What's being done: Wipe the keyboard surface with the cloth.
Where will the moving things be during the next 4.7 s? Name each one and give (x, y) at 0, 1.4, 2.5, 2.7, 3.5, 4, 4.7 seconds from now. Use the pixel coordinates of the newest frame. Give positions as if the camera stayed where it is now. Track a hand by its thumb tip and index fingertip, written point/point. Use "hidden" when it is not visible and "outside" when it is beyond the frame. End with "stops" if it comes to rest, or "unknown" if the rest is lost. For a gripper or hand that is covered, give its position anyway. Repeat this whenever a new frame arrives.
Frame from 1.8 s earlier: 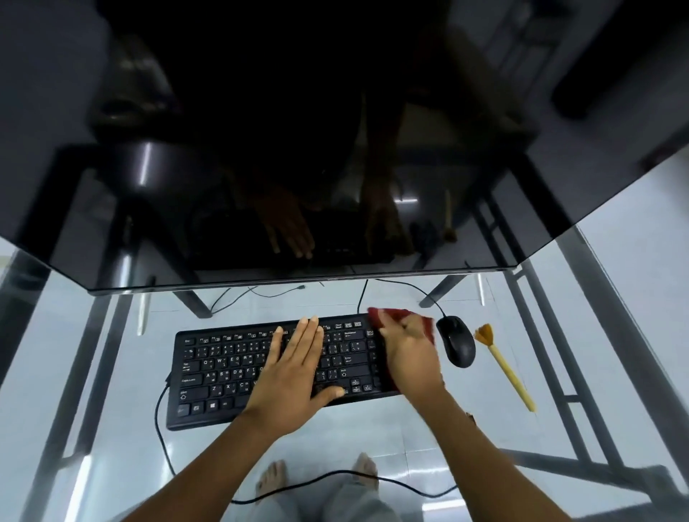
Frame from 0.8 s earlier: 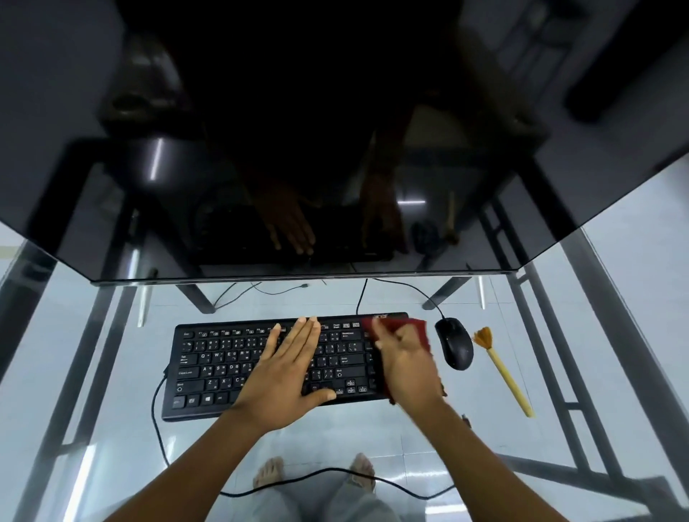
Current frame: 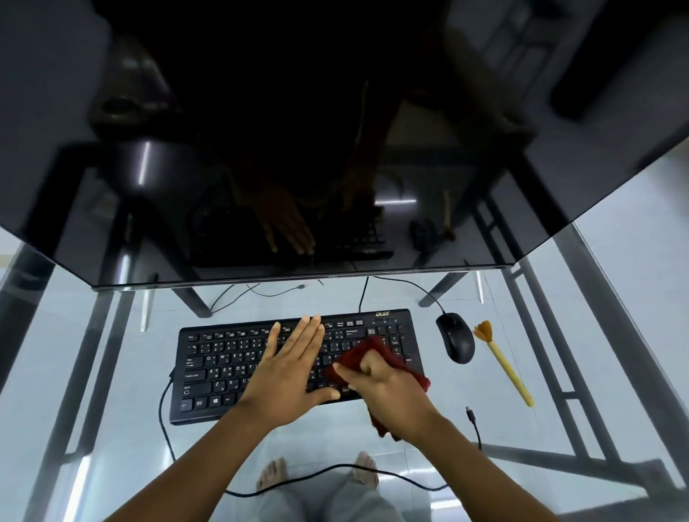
red cloth: (377, 364) (287, 360) (281, 345) (280, 339) (293, 359) (321, 358) (391, 348)
left hand: (340, 388)/(320, 327) (227, 398)/(196, 325) (211, 406)/(177, 334) (210, 407)/(172, 332) (222, 412)/(188, 329) (225, 397)/(207, 336) (299, 367)/(287, 325)
right hand: (358, 380)/(337, 364) (228, 395)/(216, 363) (216, 361)/(202, 341) (216, 330)/(210, 313) (214, 404)/(227, 389) (280, 348)/(274, 324) (342, 343)/(343, 332)

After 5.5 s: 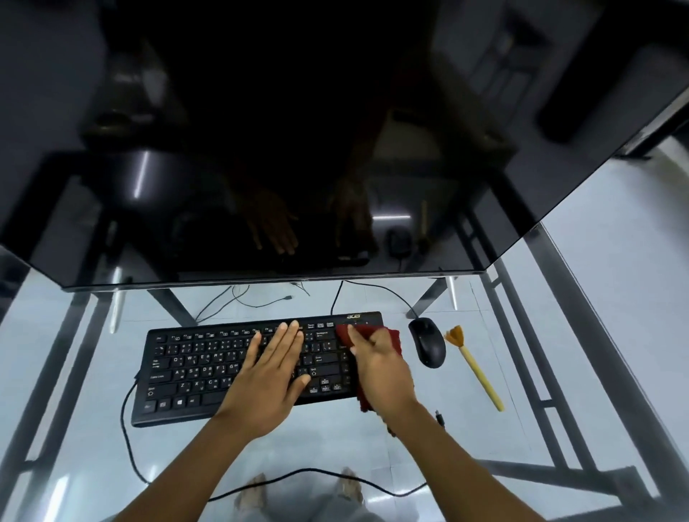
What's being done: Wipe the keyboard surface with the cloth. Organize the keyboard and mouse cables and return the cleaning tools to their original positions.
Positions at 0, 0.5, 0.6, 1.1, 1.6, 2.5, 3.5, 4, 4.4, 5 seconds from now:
black keyboard: (265, 366) (265, 366) (265, 366) (265, 366) (265, 366) (262, 348) (251, 307) (259, 310) stops
red cloth: (371, 357) (381, 371) (409, 383) (520, 352) (514, 356) stops
black computer mouse: (427, 342) (427, 342) (427, 342) (427, 342) (427, 342) (427, 342) (427, 342) (427, 342) (420, 328) (426, 295)
left hand: (307, 372)/(298, 333) (339, 369)/(324, 329) (368, 363)/(355, 321) (437, 342)/(418, 302) (376, 347)/(359, 307) (193, 395)/(133, 333) (178, 334)/(130, 308) (186, 335)/(139, 313) (263, 331)/(247, 307) (262, 330)/(240, 313)
right hand: (355, 345)/(354, 327) (358, 373)/(342, 354) (399, 343)/(388, 318) (492, 338)/(505, 334) (470, 339)/(470, 316) (344, 342)/(366, 334) (334, 328)/(360, 296) (351, 326)/(372, 296) (419, 353)/(425, 324) (422, 309)/(436, 291)

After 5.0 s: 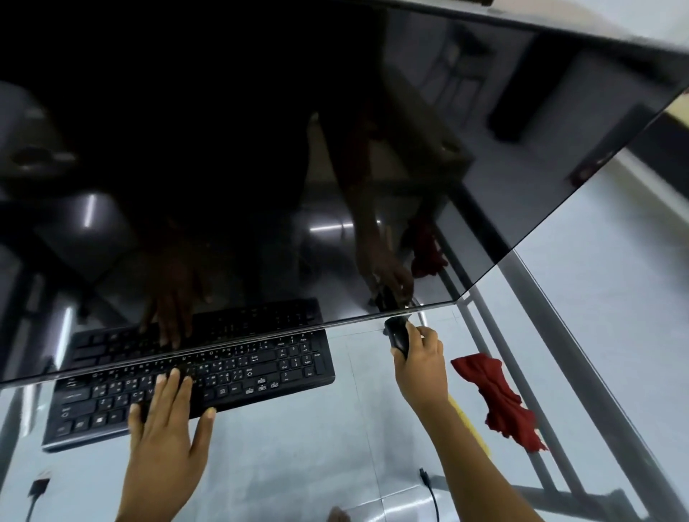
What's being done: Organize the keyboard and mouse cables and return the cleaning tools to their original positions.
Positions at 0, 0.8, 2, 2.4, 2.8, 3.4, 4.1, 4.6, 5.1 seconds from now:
loose black cable: (431, 493) (431, 493) (346, 266) (194, 330) (163, 305) (164, 339) (237, 360) (236, 371) (218, 405)
left hand: (215, 409)/(190, 385) outside/(32, 518) unknown
right hand: (396, 351)/(408, 329) (217, 452)/(213, 415) (311, 379)/(230, 416) outside unknown

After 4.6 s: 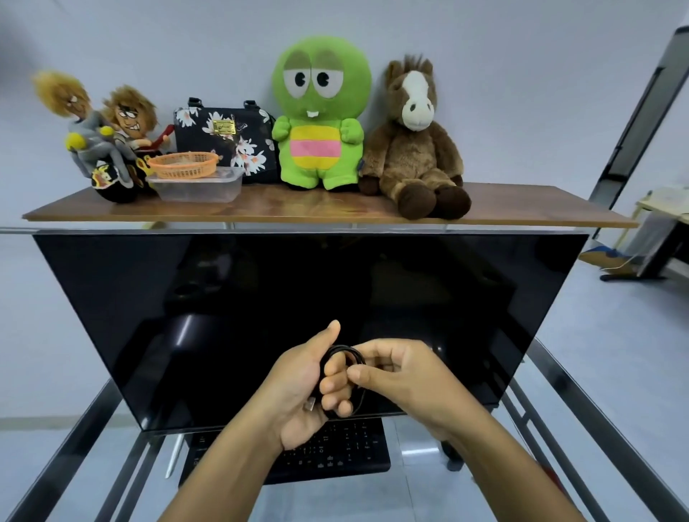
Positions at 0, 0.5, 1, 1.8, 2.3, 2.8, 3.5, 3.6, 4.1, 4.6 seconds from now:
red cloth: (551, 476) (551, 476) (551, 476) (551, 476) (551, 476) (551, 476) (578, 507) (573, 491) (565, 457) (584, 420)
loose black cable: (341, 375) (332, 395) (371, 411) (425, 449) (413, 435) stops
yellow cleaning brush: (504, 503) (504, 503) (504, 503) (504, 503) (504, 503) (504, 503) (504, 503) (504, 503) (519, 516) (523, 457)
left hand: (343, 320)/(332, 373) (362, 364)/(356, 401) (372, 378)/(374, 392) (401, 456)/(409, 442) (405, 443)/(409, 457) (431, 452)/(415, 426) (529, 468)/(515, 463) (530, 458)/(520, 457) (496, 468)/(484, 487) (513, 424)/(505, 420)
right hand: (349, 363)/(336, 357) (352, 375)/(345, 392) (379, 391)/(365, 401) (444, 450)/(437, 454) (431, 442)/(428, 435) (464, 441)/(457, 429) (553, 472)/(546, 474) (543, 460)/(547, 466) (549, 434)/(546, 438) (570, 400)/(567, 398)

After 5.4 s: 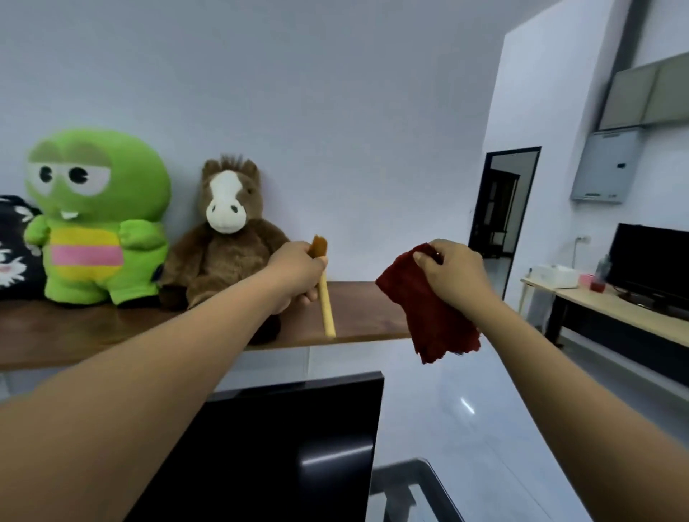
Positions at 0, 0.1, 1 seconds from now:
red cloth: (428, 307) (409, 293) (352, 313)
yellow cleaning brush: (324, 288) (322, 288) (326, 318)
left hand: (324, 255)/(323, 266) (320, 262)/(316, 271) (325, 300)/(313, 309)
right hand: (419, 249)/(419, 257) (401, 243)/(404, 254) (344, 310)/(341, 295)

